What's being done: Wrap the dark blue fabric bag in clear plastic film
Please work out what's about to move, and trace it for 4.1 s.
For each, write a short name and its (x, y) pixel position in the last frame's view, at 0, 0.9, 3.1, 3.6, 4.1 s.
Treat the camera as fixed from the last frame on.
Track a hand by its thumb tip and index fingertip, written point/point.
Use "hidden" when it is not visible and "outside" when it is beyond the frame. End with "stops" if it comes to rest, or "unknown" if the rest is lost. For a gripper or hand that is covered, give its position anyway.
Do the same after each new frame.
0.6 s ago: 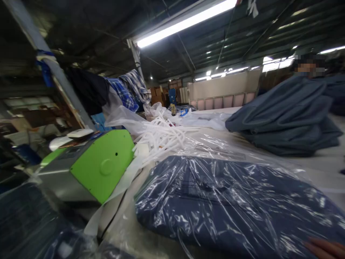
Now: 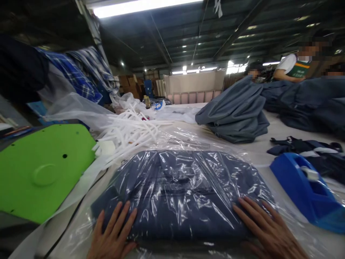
dark blue fabric bag: (183, 194) (183, 189) (179, 183) stops
clear plastic film: (183, 191) (181, 193) (173, 175) (178, 185) (180, 192)
left hand: (141, 241)/(137, 212) (112, 210)/(121, 194) (91, 231)/(113, 206) (83, 249)/(80, 248) outside/(66, 257)
right hand: (243, 234)/(235, 207) (254, 217)/(238, 203) unknown

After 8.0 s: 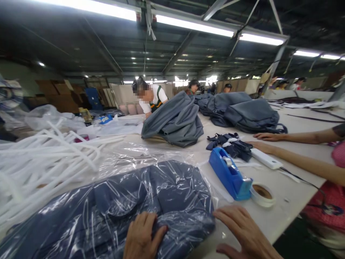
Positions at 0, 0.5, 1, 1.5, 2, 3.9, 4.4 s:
clear plastic film: (127, 209) (136, 205) (135, 204) (130, 205) (135, 205) (136, 197) (116, 222)
strip of clear tape: hidden hidden hidden hidden hidden (252, 190) (217, 196)
right hand: (216, 239)/(213, 215) (241, 203)/(236, 208) (229, 183)/(227, 190) (220, 175)/(222, 185) (214, 185)/(217, 194) (251, 194)/(250, 199) (216, 203)/(224, 211)

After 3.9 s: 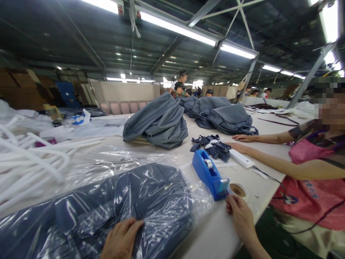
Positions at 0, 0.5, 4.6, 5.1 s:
clear plastic film: (111, 209) (83, 243) (82, 245) (82, 250)
strip of clear tape: (229, 190) (195, 201) hidden hidden
left hand: (133, 233)/(142, 222) (134, 231)/(146, 218) outside unknown
right hand: (228, 194)/(228, 198) (194, 209)/(202, 216) unknown

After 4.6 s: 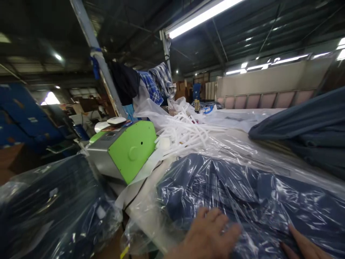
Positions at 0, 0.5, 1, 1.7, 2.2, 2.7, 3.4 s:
clear plastic film: (248, 205) (247, 208) (256, 211) (254, 206) (241, 198) (241, 202) (256, 216)
left hand: (237, 254)/(238, 229) (165, 214)/(167, 217) (170, 195)/(166, 197) (176, 192)/(167, 195) (159, 195)/(161, 185) (147, 186)/(148, 195) (153, 180)/(150, 175)

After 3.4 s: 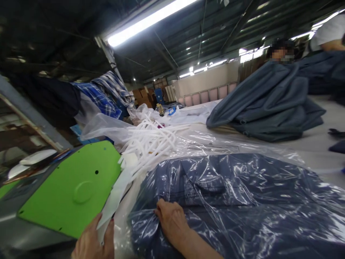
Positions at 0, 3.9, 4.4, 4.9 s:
clear plastic film: (226, 200) hidden hidden (208, 199)

